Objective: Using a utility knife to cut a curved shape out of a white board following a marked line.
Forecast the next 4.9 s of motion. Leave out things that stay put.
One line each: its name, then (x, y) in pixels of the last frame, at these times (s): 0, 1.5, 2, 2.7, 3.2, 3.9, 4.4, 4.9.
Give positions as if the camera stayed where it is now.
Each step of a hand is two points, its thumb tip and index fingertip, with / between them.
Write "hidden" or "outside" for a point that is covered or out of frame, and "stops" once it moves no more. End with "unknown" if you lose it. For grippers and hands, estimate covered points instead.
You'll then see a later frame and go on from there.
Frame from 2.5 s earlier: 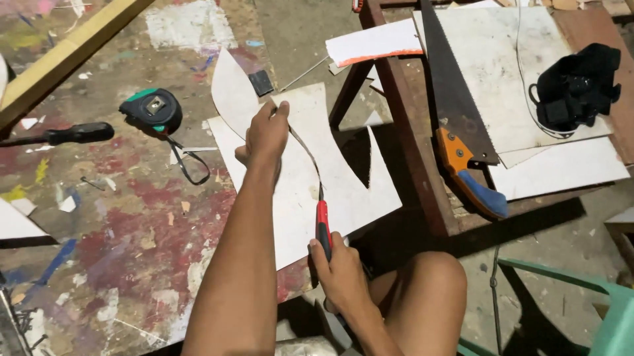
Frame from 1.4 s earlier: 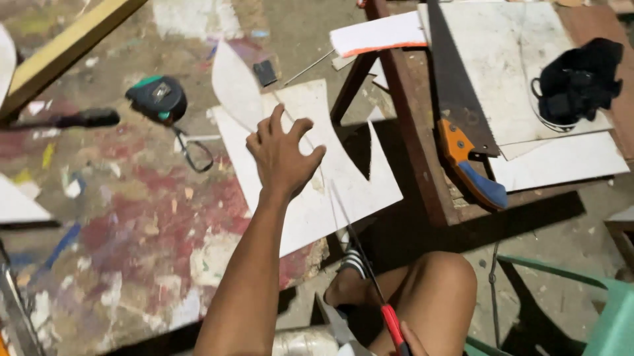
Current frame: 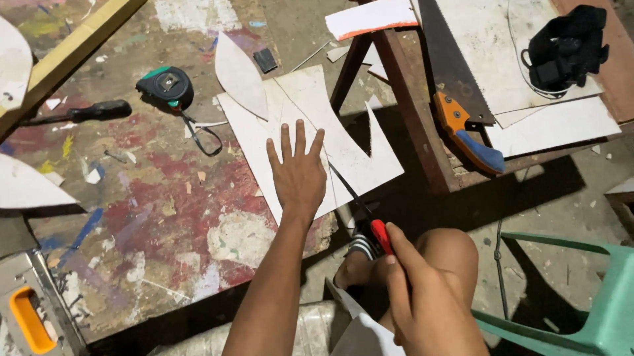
red-handled narrow saw knife: (378, 229) (332, 174) (335, 178) (339, 186) (361, 229) (386, 278) (391, 256) (415, 218)
white board with marked lines: (304, 156) (304, 144) (308, 147) (307, 148) (309, 145) (312, 138) (309, 140) (307, 133)
left hand: (317, 155)/(321, 127) (323, 140)/(322, 124) (305, 81)/(305, 91) (302, 75)/(290, 85) (302, 111)/(304, 95) (322, 144)/(311, 124) (309, 146)/(299, 131) (319, 154)/(314, 128)
right hand: (400, 233)/(397, 199) (330, 189)/(337, 164) (333, 200)/(341, 172) (336, 220)/(344, 188) unknown

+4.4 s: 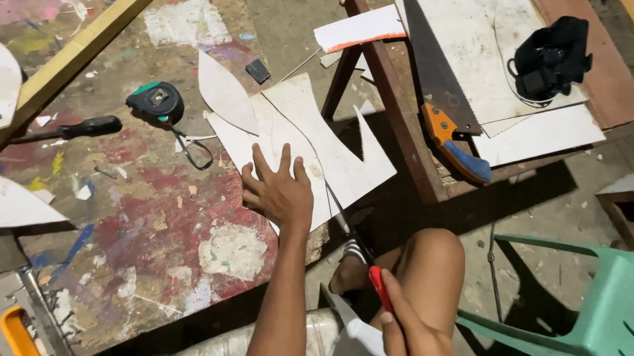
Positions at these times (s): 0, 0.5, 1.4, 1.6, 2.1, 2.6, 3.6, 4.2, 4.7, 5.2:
red-handled narrow saw knife: (375, 275) (396, 241) (337, 207) (335, 211) (333, 221) (331, 225) (388, 272) (325, 211) (333, 217) (331, 227)
white leaf-shaped cutout: (227, 92) (227, 92) (227, 92) (227, 92) (227, 92) (214, 83) stops
left hand: (297, 162)/(288, 148) (307, 170)/(302, 144) (310, 167)/(301, 145) (312, 167)/(301, 146) (312, 169)/(298, 142) (294, 120)/(291, 110) (314, 133)/(295, 123) (321, 142)/(299, 125) (320, 140)/(296, 123) (322, 161)/(296, 130)
right hand: (404, 305)/(390, 265) (442, 233)/(428, 193) (342, 230)/(339, 204) (340, 233)/(336, 207) (335, 252)/(340, 221) (329, 257)/(332, 231) (407, 316)/(403, 268) (327, 237)/(331, 207) (339, 240)/(341, 211) (332, 260)/(338, 227)

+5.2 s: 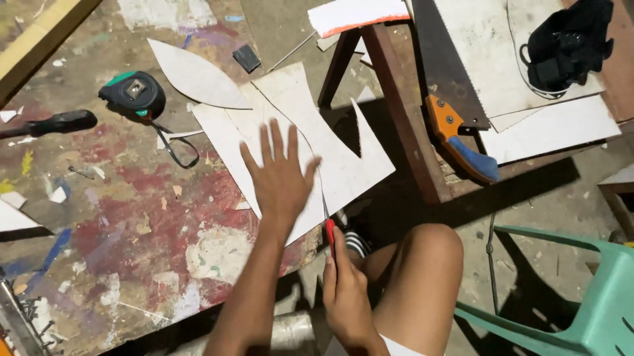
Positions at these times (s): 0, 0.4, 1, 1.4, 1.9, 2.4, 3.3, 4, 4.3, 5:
red-handled narrow saw knife: (330, 226) (335, 211) (334, 219) (335, 230) (332, 233) (326, 232) (378, 249) (403, 294) (401, 292) (313, 271)
white board with marked lines: (287, 153) (292, 149) (285, 151) (288, 151) (294, 157) (291, 160) (294, 154) (288, 152) (287, 151) (282, 139)
left hand: (321, 157)/(292, 123) (319, 161)/(304, 131) (318, 161)/(306, 133) (316, 161)/(307, 133) (283, 98)/(285, 97) (277, 98)/(291, 93) (306, 152)/(291, 126) (304, 173)/(291, 146) (303, 173)/(290, 146) (309, 169)/(296, 143)
right hand: (331, 262)/(337, 227) (342, 226)/(332, 218) (340, 242)/(339, 213) (339, 263)/(346, 231) (327, 268)/(339, 239) (327, 271)/(332, 233) (395, 288)/(395, 255) (424, 339)/(425, 302) (424, 344)/(421, 304) (353, 291)/(345, 298)

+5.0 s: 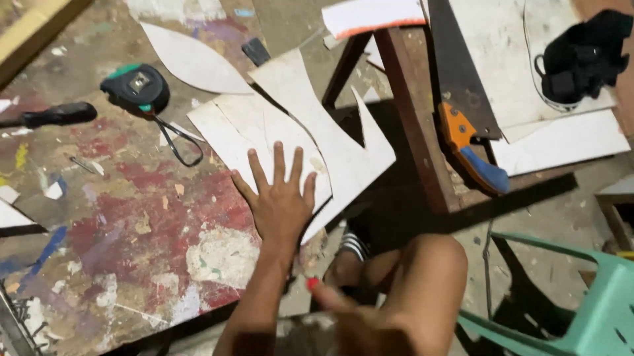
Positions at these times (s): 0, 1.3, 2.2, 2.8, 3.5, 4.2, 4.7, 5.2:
red-handled narrow saw knife: (313, 284) (352, 238) (344, 236) (348, 251) (345, 258) (379, 253) (375, 294) outside
white board with marked lines: (285, 148) (292, 157) (297, 159) (312, 169) (293, 172) (273, 178) stops
left hand: (312, 180)/(300, 153) (319, 182)/(297, 154) (323, 184)/(304, 158) (326, 188)/(306, 159) (314, 197)/(283, 172) (318, 196)/(287, 171) stops
right hand: (353, 306)/(345, 314) (358, 274)/(356, 235) (350, 274)/(350, 235) (352, 289)/(356, 251) (355, 291)/(352, 252) (389, 290)/(389, 252) (393, 335)/(383, 292) outside

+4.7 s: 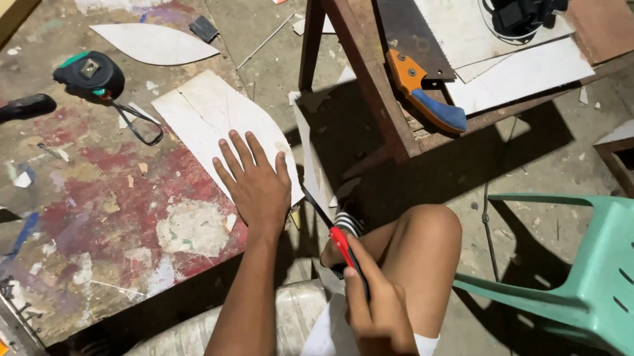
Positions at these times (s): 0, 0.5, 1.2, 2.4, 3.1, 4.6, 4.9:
red-handled narrow saw knife: (337, 235) (403, 326) (392, 280) (356, 293) (394, 280) (317, 229) (321, 224)
white board with marked lines: (233, 140) (235, 143) (184, 178) outside (267, 215) (285, 216) (283, 213)
left hand: (281, 156)/(247, 134) (282, 153)/(250, 136) (283, 174)/(269, 162) outside (264, 130)/(235, 94) (264, 181)/(260, 156) (262, 177)/(258, 155)
right hand: (355, 270)/(346, 235) (413, 353)/(413, 308) (410, 320)/(405, 282) (362, 335)/(366, 299) (382, 327)/(400, 287) (325, 262)/(322, 221) (329, 254)/(327, 214)

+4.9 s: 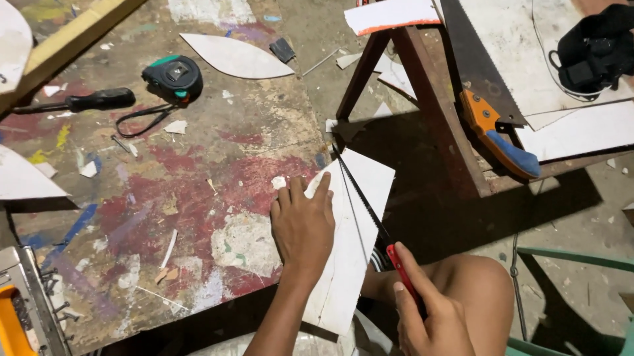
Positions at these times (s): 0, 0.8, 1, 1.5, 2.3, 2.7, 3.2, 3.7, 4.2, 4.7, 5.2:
red-handled narrow saw knife: (392, 252) (387, 252) (386, 254) (384, 256) (389, 243) (374, 223) (365, 148) (389, 244) (392, 247) (368, 207) (355, 188)
right hand: (402, 287)/(399, 242) (395, 288)/(397, 243) (394, 287)/(394, 245) (390, 291)/(392, 247) (396, 279)/(394, 232) (386, 257)/(376, 212) (363, 180)/(365, 143) (397, 276)/(398, 238) (400, 282)/(401, 237) (376, 235)/(368, 200) (359, 212)/(358, 183)

